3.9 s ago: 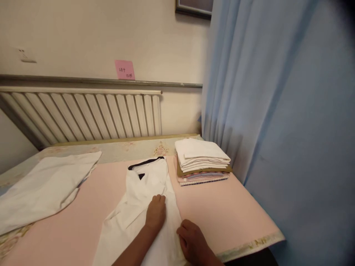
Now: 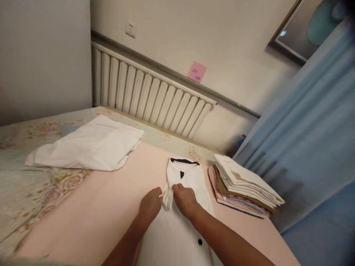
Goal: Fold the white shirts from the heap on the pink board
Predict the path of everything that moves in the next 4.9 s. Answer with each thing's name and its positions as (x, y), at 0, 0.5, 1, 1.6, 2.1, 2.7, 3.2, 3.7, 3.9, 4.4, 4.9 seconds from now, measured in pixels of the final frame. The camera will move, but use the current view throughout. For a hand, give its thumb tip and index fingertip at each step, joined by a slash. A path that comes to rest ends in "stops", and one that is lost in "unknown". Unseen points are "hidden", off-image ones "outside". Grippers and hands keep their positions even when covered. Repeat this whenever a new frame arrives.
white shirt with black collar and buttons: (182, 216) (185, 212) (195, 210) (191, 206) (188, 204) (189, 200) (197, 207) (201, 212) stops
left hand: (160, 196)/(161, 197) (165, 203)/(165, 205) (186, 239)/(185, 237) (183, 239)/(185, 239) (177, 217)/(175, 216) (175, 226)/(176, 225) (179, 219)/(177, 221) (182, 235)/(178, 242) (178, 245)/(178, 247) (174, 263)/(176, 248) (175, 264)/outside
right hand: (178, 192)/(175, 191) (199, 167)/(193, 164) (210, 184)/(204, 181) (185, 164)/(183, 165) (171, 160)/(171, 160) (175, 153)/(174, 153) (213, 195)/(211, 193) (226, 239)/(227, 248) (226, 248)/(229, 255) (228, 252)/(227, 256) (228, 252)/(227, 256)

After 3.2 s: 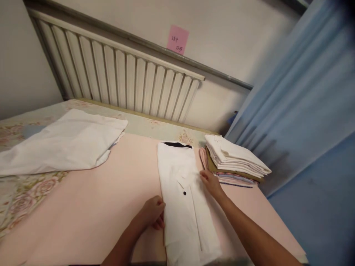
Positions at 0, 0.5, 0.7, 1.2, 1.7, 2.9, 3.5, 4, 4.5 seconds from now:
white shirt with black collar and buttons: (184, 191) (188, 194) (188, 195) (189, 195) (189, 196) (186, 196) (188, 201) (187, 200) (154, 192)
left hand: (166, 205)/(164, 207) (169, 219)/(166, 225) (166, 228)/(166, 230) (162, 244)/(164, 231) (163, 246)/(165, 247) (159, 234)/(158, 225) (163, 236)/(163, 223) (163, 225)/(159, 217) (113, 190)/(116, 180)
right hand: (200, 176)/(199, 174) (213, 214)/(214, 221) (213, 222)/(215, 227) (214, 224)/(214, 228) (215, 224)/(214, 228) (213, 228)/(211, 228) (214, 243)/(216, 248) (216, 251)/(215, 254) outside

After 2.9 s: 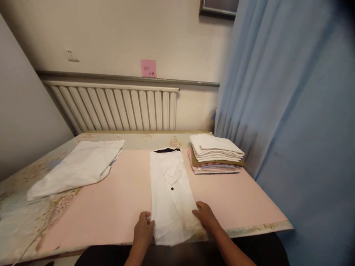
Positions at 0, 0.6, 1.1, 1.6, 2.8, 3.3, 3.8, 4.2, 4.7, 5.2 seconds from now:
white shirt with black collar and buttons: (171, 190) (171, 193) (171, 193) (145, 191) (138, 188) (154, 197) stops
left hand: (150, 221)/(150, 215) (150, 220)/(152, 212) (153, 214)/(151, 210) (111, 193)/(113, 186) (116, 221)/(130, 205) (108, 223)/(120, 205) (102, 211)/(104, 208) (109, 208)/(107, 208) (109, 201)/(107, 206) (109, 203)/(106, 208)
right hand: (195, 211)/(194, 211) (195, 222)/(197, 226) (195, 227)/(195, 230) outside (187, 177)/(186, 178) (208, 218)/(207, 220) (200, 208)/(203, 215) (201, 207)/(201, 212) (201, 202)/(201, 206) (200, 203)/(202, 207)

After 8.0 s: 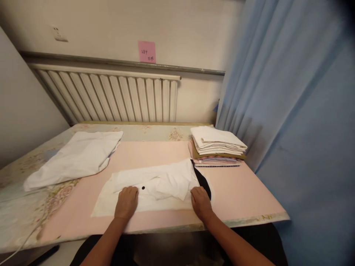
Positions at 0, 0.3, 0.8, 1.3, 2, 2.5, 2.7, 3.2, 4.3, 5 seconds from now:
left hand: (138, 191)/(138, 193) (137, 188)/(139, 188) (150, 185)/(149, 182) (149, 184)/(150, 180) (159, 193)/(159, 185) (159, 193)/(159, 185) (159, 194)/(159, 185) (159, 193)/(159, 185) (158, 185)/(162, 184) (170, 192)/(172, 182)
right hand: (195, 194)/(192, 197) (195, 194)/(193, 198) (195, 194)/(193, 198) (195, 194)/(193, 197) (189, 197)/(184, 189) (183, 168)/(183, 174) (181, 164)/(183, 170) (181, 177)/(179, 183) (178, 195)/(174, 192) (178, 191)/(176, 181)

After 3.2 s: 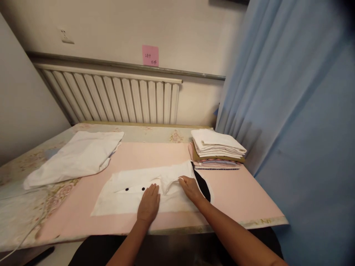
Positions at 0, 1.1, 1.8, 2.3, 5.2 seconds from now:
white shirt with black collar and buttons: (155, 189) (156, 190) (156, 189) (155, 190) (140, 181)
left hand: (159, 194)/(159, 186) (159, 186)/(162, 185) (170, 193)/(172, 184) (164, 199)/(167, 189) (107, 200)/(111, 205)
right hand: (181, 178)/(179, 185) (178, 196)/(174, 193) (178, 193)/(176, 183) (178, 193)/(176, 184) (154, 207)/(155, 202)

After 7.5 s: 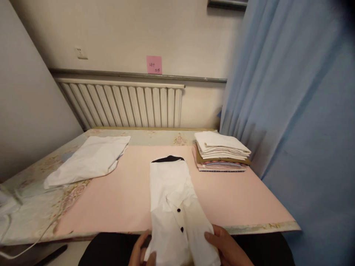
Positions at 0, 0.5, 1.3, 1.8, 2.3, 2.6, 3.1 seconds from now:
white shirt with black collar and buttons: (176, 208) (175, 197) (173, 186) stops

